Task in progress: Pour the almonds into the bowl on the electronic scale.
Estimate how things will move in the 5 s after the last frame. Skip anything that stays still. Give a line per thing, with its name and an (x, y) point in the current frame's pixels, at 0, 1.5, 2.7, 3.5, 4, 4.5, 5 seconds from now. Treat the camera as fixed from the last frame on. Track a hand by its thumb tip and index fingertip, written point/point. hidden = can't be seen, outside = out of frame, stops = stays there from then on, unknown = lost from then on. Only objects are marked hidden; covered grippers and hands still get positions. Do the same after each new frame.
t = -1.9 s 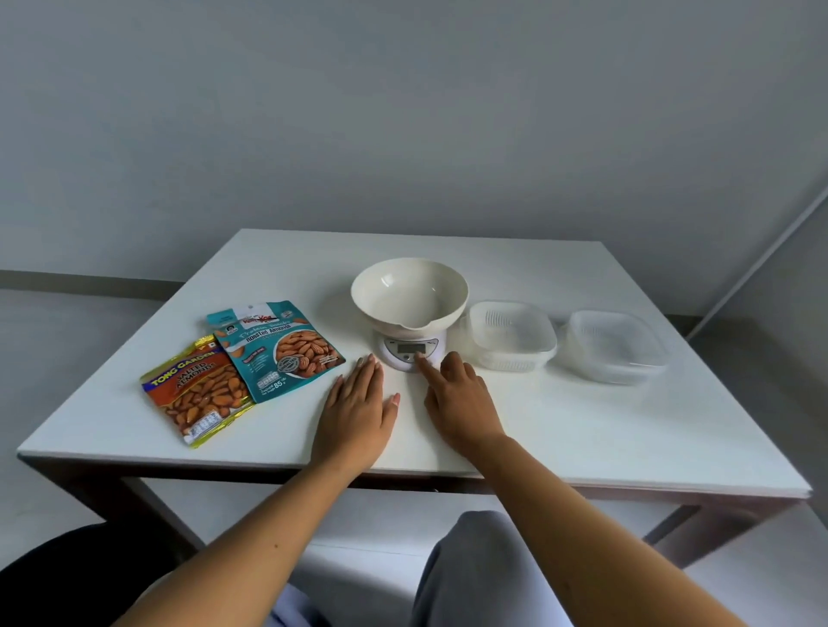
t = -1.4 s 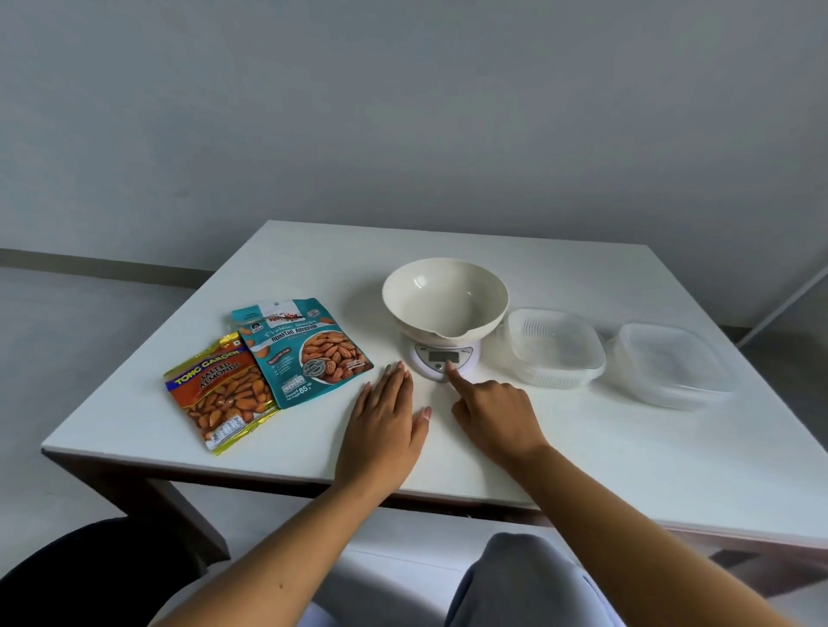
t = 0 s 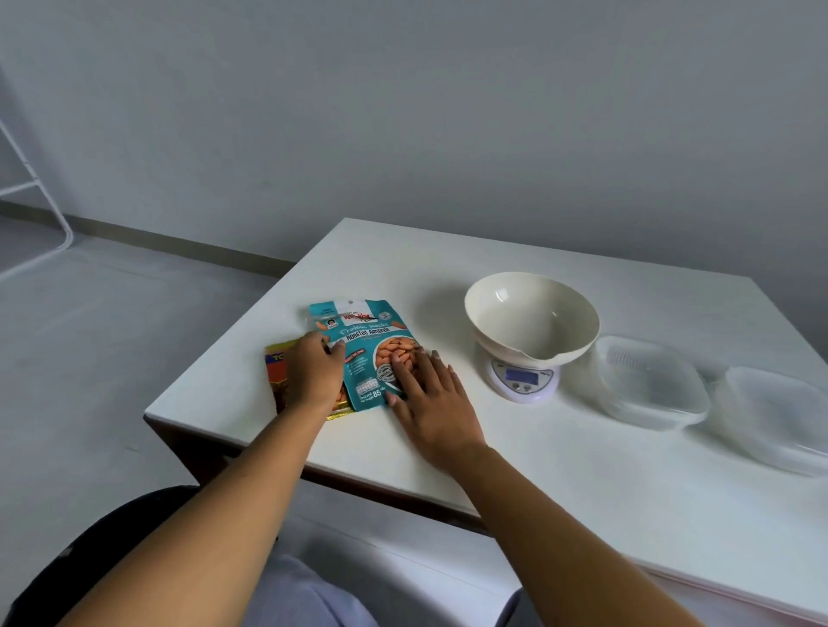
teal bag of roasted almonds: (367, 352) (454, 357) (493, 269) (481, 327) (463, 391) (455, 381) (449, 379)
left hand: (342, 340)/(336, 346) (525, 384)/(432, 315) (496, 279)/(475, 255) (493, 328)/(477, 305) (472, 309)/(468, 314) (420, 280)/(426, 299) (376, 276)/(352, 288)
right hand: (390, 395)/(396, 353) (525, 248)/(528, 269) (544, 310)/(551, 314) (577, 277)/(578, 285) (515, 277)/(524, 295) (492, 292)/(485, 310) (476, 297)/(480, 314)

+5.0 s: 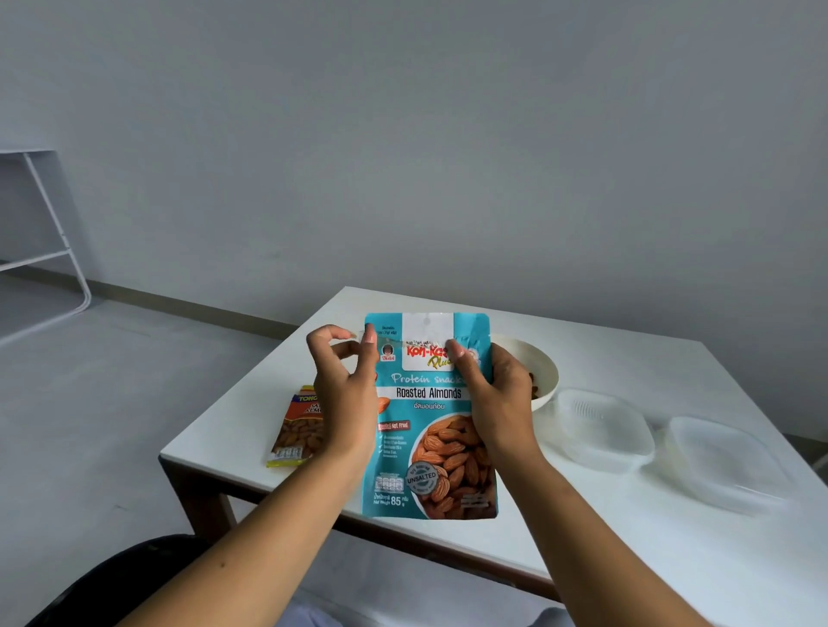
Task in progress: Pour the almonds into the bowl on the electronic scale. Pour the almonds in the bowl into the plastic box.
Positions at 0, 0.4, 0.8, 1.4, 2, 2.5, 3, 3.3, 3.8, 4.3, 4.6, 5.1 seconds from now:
teal bag of roasted almonds: (428, 416) (396, 433) (398, 437) (397, 427) stops
clear lidded plastic box: (603, 429) (603, 429) (603, 429) (603, 429) (600, 426) (533, 482) (510, 485) (505, 486) (491, 489) stops
left hand: (373, 332)/(354, 341) (336, 356)/(344, 381) (337, 394)/(337, 392) (374, 451)/(370, 443) (504, 498)/(498, 472) (542, 527)/(508, 431) (546, 539)/(524, 433) (542, 531)/(516, 436) (536, 535)/(505, 427) (531, 528)/(497, 429) (468, 438)/(438, 385) (419, 431)/(404, 396)
right hand: (448, 349)/(454, 364) (417, 404)/(420, 403) (424, 440)/(434, 412) (407, 439)/(414, 419) (590, 444)/(595, 426) (572, 486)/(558, 470) (564, 469)/(560, 490) (557, 464)/(554, 491) (541, 462)/(536, 490) (541, 464)/(535, 490) (547, 465)/(542, 492) (539, 377)/(538, 400)

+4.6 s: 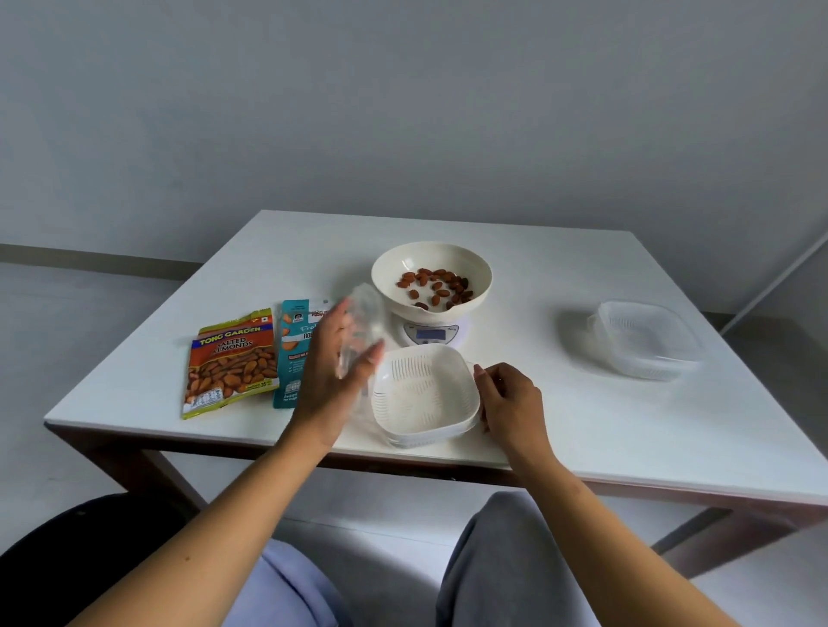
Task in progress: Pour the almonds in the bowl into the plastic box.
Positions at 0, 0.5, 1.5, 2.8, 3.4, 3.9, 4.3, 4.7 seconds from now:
cream bowl with spout: (432, 281) (430, 282) (430, 298) (433, 282) stops
clear lidded plastic box: (423, 394) (418, 390) (421, 398) (418, 389) (427, 396) (434, 391) (515, 371) (534, 332)
left hand: (386, 347)/(357, 298) (331, 348)/(320, 316) (312, 343)/(312, 319) (318, 340)/(308, 316) (453, 415)/(424, 324) (469, 431)/(451, 339) (524, 404)/(501, 343) (539, 352)/(514, 323)
right hand: (480, 365)/(477, 392) (471, 280)/(472, 304) (486, 323)/(489, 296) (477, 291)/(489, 285) (483, 358)/(486, 400) (489, 364)/(498, 402) (560, 364)/(561, 347) (564, 347)/(572, 319)

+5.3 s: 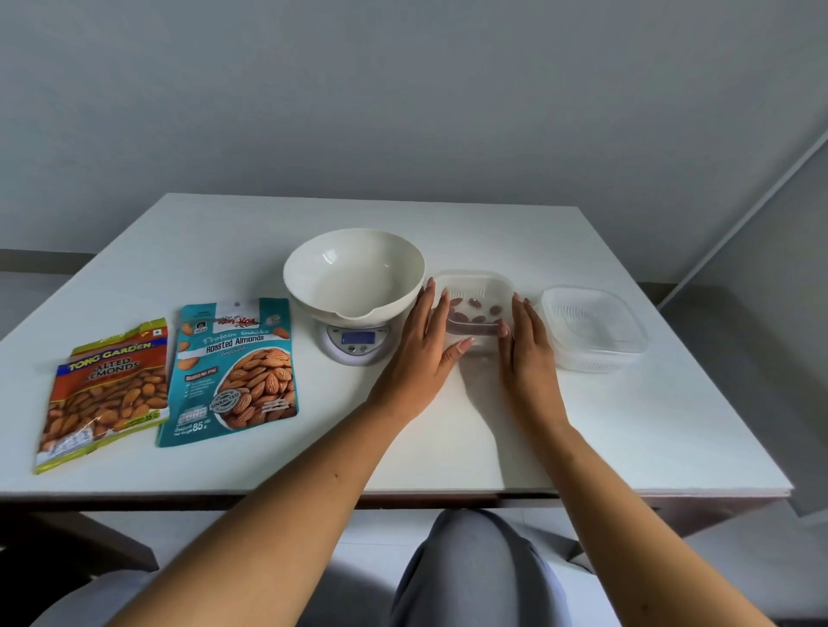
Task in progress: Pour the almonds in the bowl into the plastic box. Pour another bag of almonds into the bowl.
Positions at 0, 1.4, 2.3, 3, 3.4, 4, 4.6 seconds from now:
orange bag of salted almonds: (106, 394) (95, 372) (198, 404) (191, 395) (196, 395) (266, 267) (279, 248)
left hand: (469, 338)/(445, 295) (10, 378)/(15, 382) (250, 438)/(161, 345) (246, 434)/(160, 320) (244, 437)/(190, 320) (273, 304)/(283, 254) (271, 279)/(306, 210)
right hand: (506, 328)/(517, 297) (182, 452)/(197, 396) (231, 319)/(198, 310) (249, 334)/(246, 337) (236, 355)/(228, 366) (324, 299)/(320, 291) (296, 302)/(313, 291)

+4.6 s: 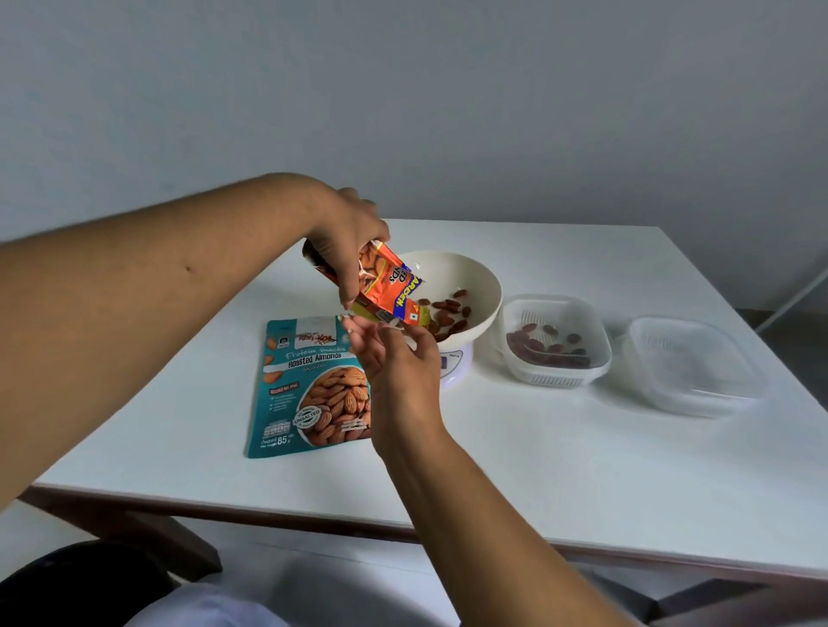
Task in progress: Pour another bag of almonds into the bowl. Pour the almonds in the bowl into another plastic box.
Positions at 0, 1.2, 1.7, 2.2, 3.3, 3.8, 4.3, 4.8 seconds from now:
orange bag of salted almonds: (364, 273) (318, 426) (297, 460) (295, 470) (237, 403) (247, 403) stops
clear lidded plastic box: (691, 366) (691, 366) (691, 366) (691, 366) (691, 366) (691, 366) (681, 361) (676, 399)
left hand: (356, 302)/(387, 235) (324, 420)/(316, 384) (263, 365)/(275, 373) (226, 378)/(254, 396) (252, 421)/(249, 395) (270, 410)/(269, 377) (474, 443)/(468, 397) (522, 464)/(512, 429)
right hand: (381, 327)/(395, 315) (345, 323)/(349, 324) (307, 364)/(309, 354) (293, 376)/(314, 345) (279, 408)/(294, 378) (301, 400)/(314, 364) (598, 381)/(617, 353) (741, 426)/(724, 423)

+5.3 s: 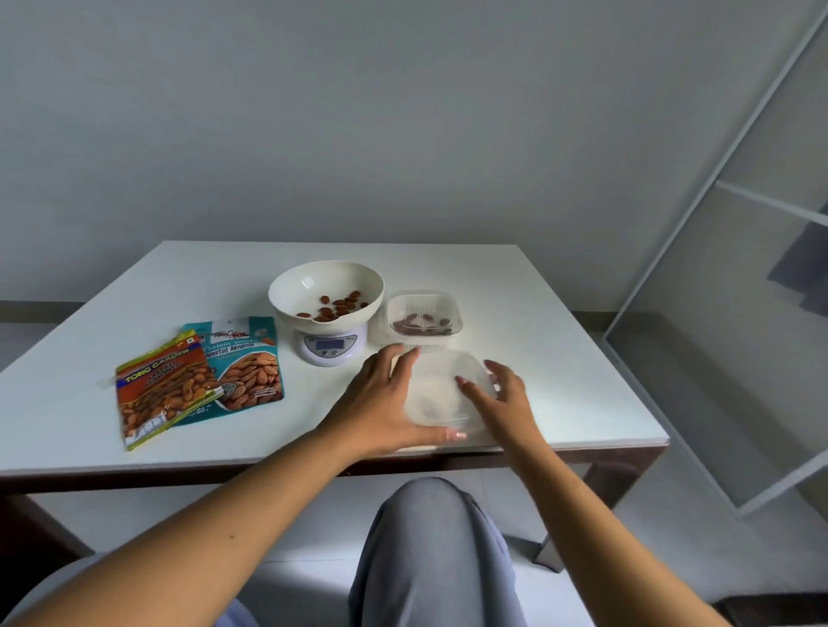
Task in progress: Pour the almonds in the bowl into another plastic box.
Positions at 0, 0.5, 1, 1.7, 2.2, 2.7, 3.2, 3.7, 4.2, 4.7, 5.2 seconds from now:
cream bowl with spout: (326, 296) (326, 296) (326, 296) (322, 294) (329, 286) (333, 305) (331, 276) (321, 293) stops
clear lidded plastic box: (446, 390) (368, 398) (342, 404) (335, 392) (335, 394) (336, 396) (335, 396) (340, 397) (345, 399) stops
left hand: (457, 433)/(421, 346) (390, 436)/(363, 345) (326, 377)/(296, 313) (267, 374)/(221, 329) (264, 379)/(217, 332) (258, 377)/(209, 330) (255, 377)/(211, 330) (268, 378)/(226, 339) (321, 406)/(280, 329) (349, 426)/(341, 340) (360, 427)/(356, 346)
right hand: (460, 380)/(482, 364) (412, 376)/(399, 378) (388, 375)/(377, 374) (365, 299)/(371, 317) (387, 322)/(388, 311) (387, 326)/(395, 303) (382, 312)/(394, 285) (368, 301)/(381, 297) (397, 329)/(394, 347) (386, 363)/(392, 397) (388, 364)/(394, 399)

